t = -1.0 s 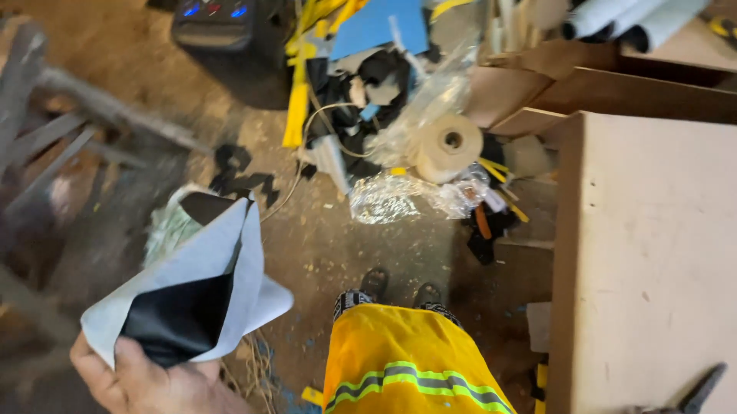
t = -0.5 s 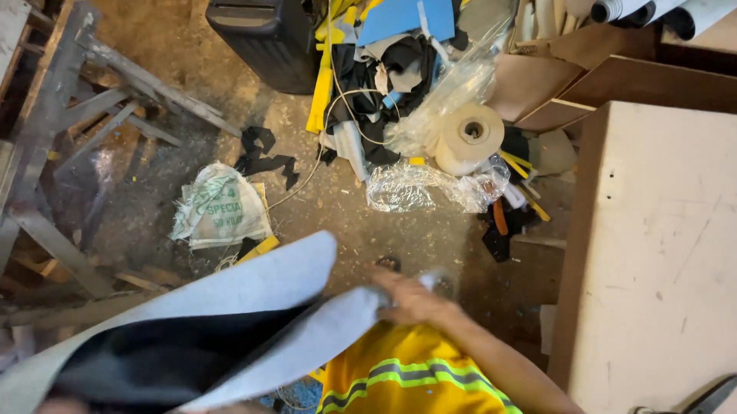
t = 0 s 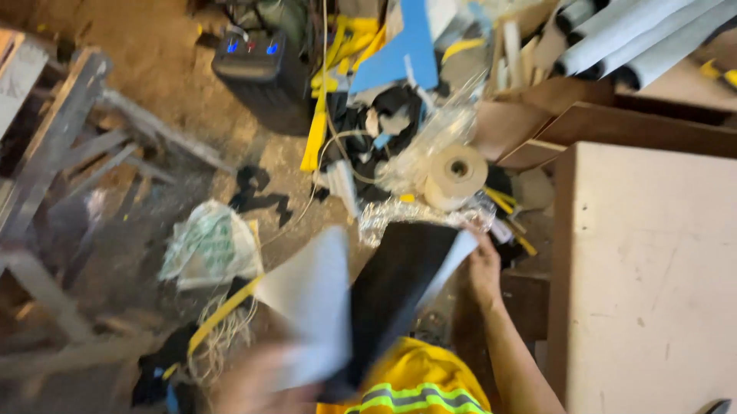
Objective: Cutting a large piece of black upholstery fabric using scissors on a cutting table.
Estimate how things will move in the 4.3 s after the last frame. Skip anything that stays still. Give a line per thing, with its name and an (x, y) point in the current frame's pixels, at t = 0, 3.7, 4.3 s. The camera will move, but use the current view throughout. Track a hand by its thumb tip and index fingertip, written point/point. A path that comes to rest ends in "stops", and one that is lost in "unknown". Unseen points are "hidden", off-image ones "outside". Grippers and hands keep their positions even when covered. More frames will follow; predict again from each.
left hand: (304, 398)/(300, 368) outside outside
right hand: (467, 240)/(464, 227) outside outside

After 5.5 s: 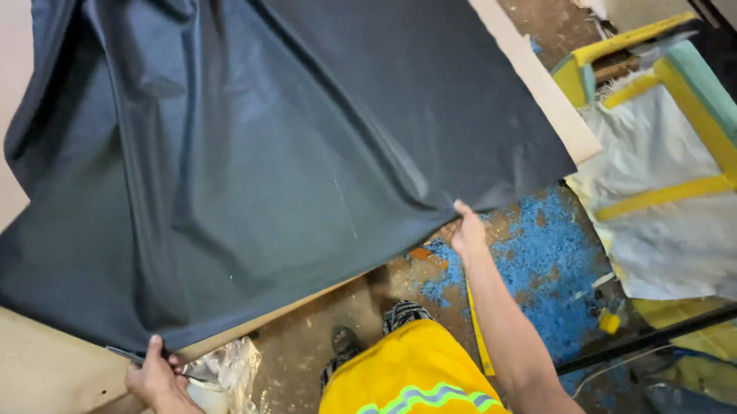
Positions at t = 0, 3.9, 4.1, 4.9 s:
large metal scissors: (155, 363) (187, 398) (166, 356) (6, 398)
large black upholstery fabric sheet: (288, 155) (353, 127) (353, 127) (281, 181)
left hand: (157, 335)/(153, 348) (191, 377)/(194, 376) (162, 328)/(149, 336) (21, 381)/(2, 402)

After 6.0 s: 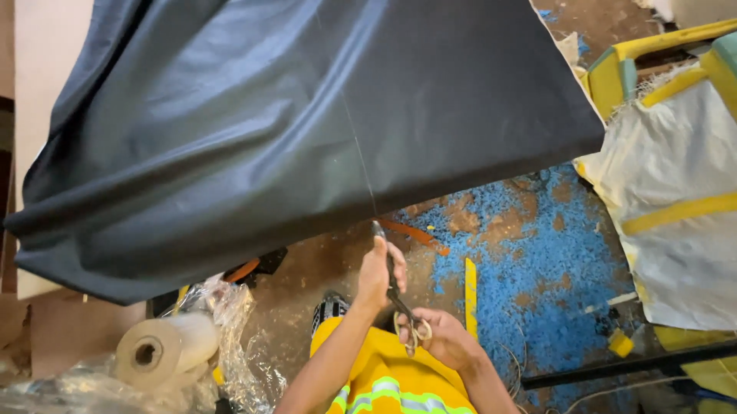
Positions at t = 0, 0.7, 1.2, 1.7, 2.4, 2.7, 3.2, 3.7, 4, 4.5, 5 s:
large metal scissors: (395, 290) (483, 315) (458, 304) (426, 291) (408, 248) (406, 246) (405, 246) (406, 248) (405, 247) (400, 226) (398, 224)
large black upholstery fabric sheet: (311, 121) (319, 119) (321, 133) (340, 168) (341, 166) (339, 166) (340, 168) (339, 164) (335, 161) stops
left hand: (379, 236)/(400, 261) (381, 219)/(378, 222) (383, 220)/(386, 225) (382, 224)/(382, 229) (384, 219)/(387, 227) (383, 219)/(385, 228) (383, 219)/(386, 227) (381, 220)/(396, 222) stops
right hand: (415, 324)/(398, 324) (475, 348)/(473, 346) (453, 335)/(450, 340) (432, 314)/(433, 324) (413, 274)/(416, 280) (410, 271)/(414, 275) (409, 273)/(414, 281) (409, 279)/(412, 284) (410, 277)/(413, 282) (402, 250)/(407, 257) (400, 252)/(405, 258)

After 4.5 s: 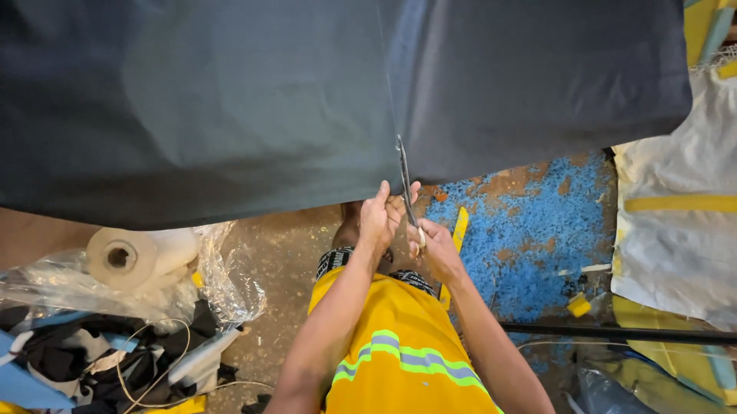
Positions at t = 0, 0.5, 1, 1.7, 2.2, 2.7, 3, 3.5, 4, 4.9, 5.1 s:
large metal scissors: (409, 195) (406, 193) (405, 176) (402, 160) (400, 139) (399, 140) (397, 117) (395, 112) (396, 103) (387, 73) (387, 69)
large black upholstery fabric sheet: (343, 94) (345, 93) (337, 95) (338, 91) (335, 90) (331, 90) (324, 83) (317, 80) (305, 37) (315, 30) (314, 30)
left hand: (388, 182)/(403, 184) (386, 181)/(403, 181) (383, 190)/(401, 195) (386, 186)/(402, 199) (386, 188)/(401, 192) (387, 186)/(400, 193) (385, 183)/(398, 191) (384, 182)/(400, 186) (372, 186)/(384, 192) (365, 182)/(376, 197) (364, 183)/(376, 200)
right hand: (406, 226)/(409, 232) (404, 228)/(408, 235) (404, 206)/(405, 212) (403, 189)/(403, 201) (397, 172)/(400, 182) (393, 176)/(398, 185) (396, 152)/(398, 164) (390, 148)/(395, 158) (397, 137)/(398, 148) (383, 108)/(394, 121) (382, 104)/(392, 120)

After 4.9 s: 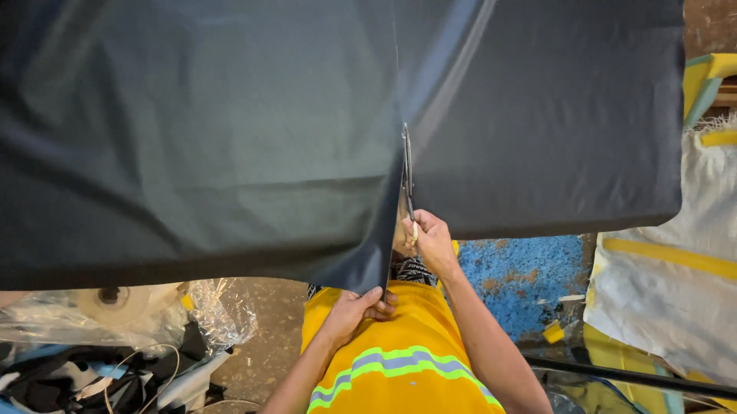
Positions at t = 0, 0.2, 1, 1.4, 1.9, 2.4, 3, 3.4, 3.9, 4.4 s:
large metal scissors: (409, 184) (410, 182) (408, 153) (408, 154) (405, 120) (404, 112) (399, 94) (401, 72) (396, 62) (400, 65)
large black upholstery fabric sheet: (340, 132) (338, 130) (329, 125) (329, 126) (328, 119) (326, 111) (319, 106) (320, 99) (315, 98) (330, 40)
left hand: (382, 288)/(392, 305) (380, 288)/(391, 305) (380, 289)/(389, 305) (380, 288)/(388, 306) (379, 289)/(388, 304) (378, 289)/(385, 304) (378, 287)/(386, 301) (377, 287)/(388, 302) (374, 286)/(382, 300) (192, 237)/(214, 216)
right hand: (404, 218)/(414, 233) (403, 217)/(412, 232) (405, 183)/(410, 199) (403, 189)/(413, 203) (404, 158)/(407, 172) (402, 149)/(408, 165) (393, 130)/(406, 148) (399, 104)/(401, 120) (388, 99)/(403, 116) (403, 99)/(399, 105)

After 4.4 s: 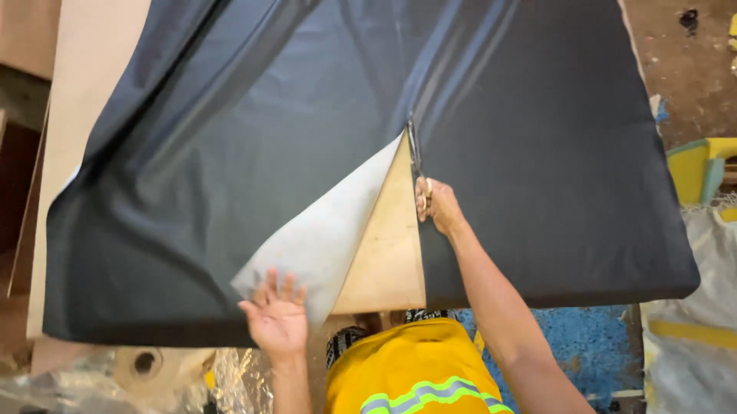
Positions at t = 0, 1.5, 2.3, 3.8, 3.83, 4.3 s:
large metal scissors: (417, 164) (414, 146) (415, 120) (409, 98) (409, 97) (407, 67)
large black upholstery fabric sheet: (363, 149) (365, 121) (363, 110) (360, 100) stops
left hand: (243, 302)/(263, 283) (392, 147)/(388, 153) (387, 141)/(385, 148) (376, 143)/(375, 149) (375, 144)/(374, 149) (370, 145)/(368, 151)
right hand: (420, 189)/(417, 194) (413, 170)/(415, 178) (413, 143)/(415, 153) (404, 123)/(408, 131) (405, 123)/(409, 131) (405, 87)/(408, 101)

